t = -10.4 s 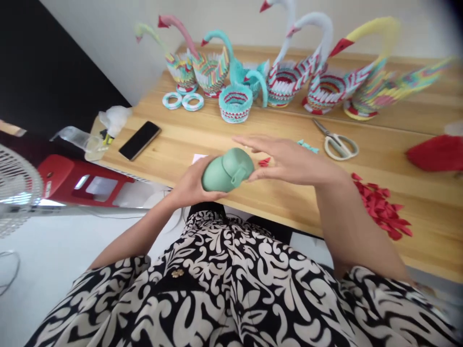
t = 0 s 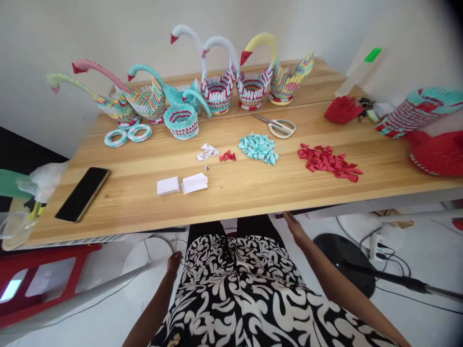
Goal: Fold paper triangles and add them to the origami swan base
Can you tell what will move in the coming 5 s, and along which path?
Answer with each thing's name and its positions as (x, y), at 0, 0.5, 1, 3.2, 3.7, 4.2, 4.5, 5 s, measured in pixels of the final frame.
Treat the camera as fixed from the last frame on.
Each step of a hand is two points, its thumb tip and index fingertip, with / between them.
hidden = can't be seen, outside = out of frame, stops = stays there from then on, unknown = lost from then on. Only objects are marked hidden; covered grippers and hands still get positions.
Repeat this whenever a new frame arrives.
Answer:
white paper slip: (195, 182) (195, 182) (195, 182) (195, 182) (195, 182) (199, 183) (199, 179) (218, 145)
small bunch of red paper triangles: (227, 156) (227, 156) (227, 156) (227, 156) (225, 156) (235, 150) stops

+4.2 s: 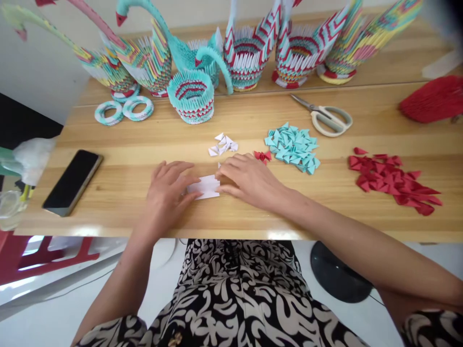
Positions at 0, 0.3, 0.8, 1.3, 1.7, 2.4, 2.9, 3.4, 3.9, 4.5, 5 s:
white paper slip: (206, 185) (207, 182) (237, 143) (237, 147) (236, 153) (239, 153) (241, 150) (237, 157) (237, 151) (244, 156) (240, 148)
left hand: (197, 188)/(200, 183) (196, 183)/(196, 188) (240, 144)/(230, 153) (236, 147)/(227, 159) (239, 149)/(231, 164) (239, 156)/(238, 165) (244, 157)/(242, 166) (242, 161)/(233, 171) (240, 153)/(232, 166) (249, 155)/(244, 157) (243, 150)/(235, 141)
right hand: (217, 189)/(219, 180) (214, 186)/(221, 184) (246, 148)/(249, 134) (247, 145)/(245, 149) (259, 143)/(250, 134) (244, 152)/(247, 154) (248, 149)/(243, 143) (241, 156)/(242, 157) (242, 139)/(243, 146) (250, 145)/(250, 154) (250, 146)/(249, 140)

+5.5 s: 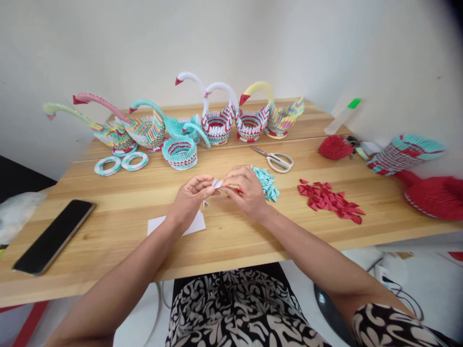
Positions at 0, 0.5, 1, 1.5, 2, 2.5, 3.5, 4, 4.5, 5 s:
left hand: (216, 188)/(212, 180) (215, 184)/(214, 187) (213, 187)/(215, 192) stops
right hand: (223, 187)/(221, 186) (225, 186)/(218, 191) (222, 185)/(218, 185) (220, 185)/(219, 187) (219, 183)/(222, 185) (219, 186)/(216, 175) (220, 185)/(218, 188) stops

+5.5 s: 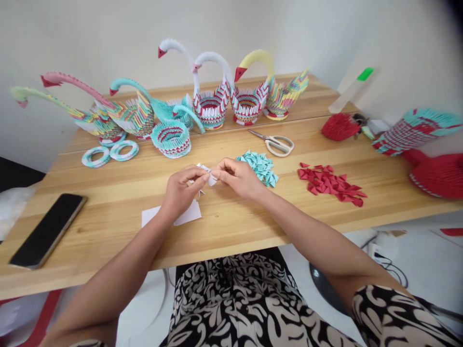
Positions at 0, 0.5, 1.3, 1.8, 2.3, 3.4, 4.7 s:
white paper slip: (212, 179) (209, 170) (218, 177) (215, 171) (211, 178) stops
right hand: (212, 171)/(217, 176) (210, 174)/(216, 176) (216, 165)/(223, 180) (220, 159)/(217, 172) (218, 173)/(212, 177) (212, 173)/(212, 176) (211, 174)/(214, 179)

